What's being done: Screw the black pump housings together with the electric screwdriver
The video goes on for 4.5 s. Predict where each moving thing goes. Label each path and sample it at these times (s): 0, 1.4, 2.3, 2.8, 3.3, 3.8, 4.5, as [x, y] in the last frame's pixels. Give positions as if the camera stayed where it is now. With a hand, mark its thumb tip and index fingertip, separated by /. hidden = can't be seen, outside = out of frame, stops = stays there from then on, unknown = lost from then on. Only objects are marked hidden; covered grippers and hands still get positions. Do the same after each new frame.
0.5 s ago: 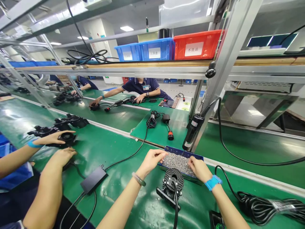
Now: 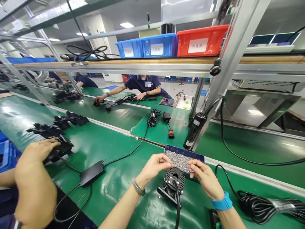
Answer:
black electric screwdriver: [195, 130] [195, 130] [195, 130] [215, 141] [216, 147] [213, 155] [215, 153]
left hand: [174, 164]/[170, 164] [178, 207]/[175, 174] [185, 205]/[175, 173] [185, 203]/[175, 173] stops
right hand: [190, 163]/[187, 164] [184, 173]/[182, 174] [193, 156]/[189, 148] [202, 139]/[202, 128] [264, 133]/[188, 132] [249, 155]/[181, 147] [255, 156]/[182, 155]

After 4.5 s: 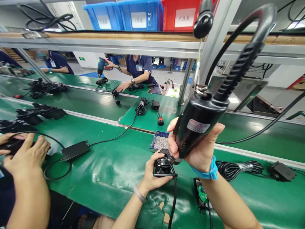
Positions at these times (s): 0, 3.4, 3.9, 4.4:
black pump with cable: [163, 164] [172, 167] [172, 164] [165, 161]
black electric screwdriver: [196, 126] [160, 128] hidden hidden
left hand: [171, 178]/[163, 156] [179, 172]/[171, 157] [181, 173]/[171, 157] [167, 167]/[175, 148]
right hand: [228, 122]/[168, 133] [171, 119]/[147, 120] unknown

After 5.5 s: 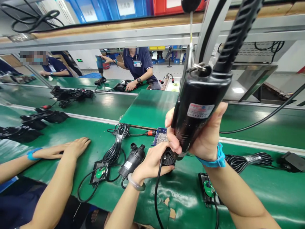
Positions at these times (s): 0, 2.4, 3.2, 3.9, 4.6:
black pump with cable: [168, 158] [172, 213] [175, 211] [166, 219] [164, 158]
black electric screwdriver: [196, 111] [177, 119] [177, 119] [177, 119] [180, 109]
left hand: [174, 165]/[174, 148] [128, 214]/[148, 167] [146, 191]/[157, 176] outside/[152, 176] [168, 165]/[160, 144]
right hand: [222, 100]/[168, 126] outside/[177, 194] [181, 222]/[183, 202] [188, 216]/[172, 214] [177, 111]/[186, 101]

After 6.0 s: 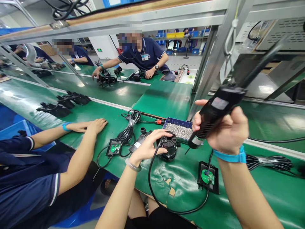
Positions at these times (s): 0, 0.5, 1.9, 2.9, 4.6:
black pump with cable: [168, 146] [172, 145] [173, 145] [172, 145] [173, 181]
black electric screwdriver: [214, 116] [218, 84] [194, 94] [215, 88] [194, 95]
left hand: [170, 152]/[172, 136] [177, 155]/[175, 132] [177, 156]/[176, 134] [177, 156]/[175, 134] [146, 168]/[158, 155]
right hand: [240, 104]/[197, 103] [249, 55]/[187, 88] [240, 72]/[169, 102] unknown

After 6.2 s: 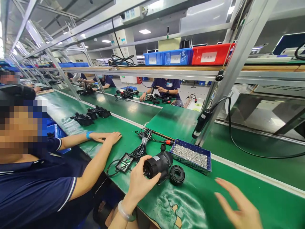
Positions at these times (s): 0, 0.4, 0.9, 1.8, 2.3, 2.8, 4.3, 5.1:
black pump with cable: [158, 167] [180, 169] [187, 167] [185, 174] [184, 166] stops
left hand: [157, 172]/[153, 159] [178, 160]/[178, 154] [178, 151]/[180, 153] [178, 147]/[179, 148] [175, 163]/[176, 164] [179, 165]/[181, 169] [178, 159]/[181, 149] [184, 150]/[183, 149]

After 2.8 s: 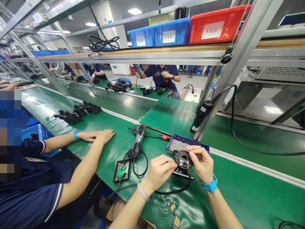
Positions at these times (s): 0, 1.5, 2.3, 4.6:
left hand: [176, 165]/[178, 168] [175, 158]/[178, 145] [182, 145]/[180, 144] unknown
right hand: [192, 152]/[192, 155] [199, 176]/[190, 169] [189, 148]/[189, 150] [196, 126]/[203, 119]

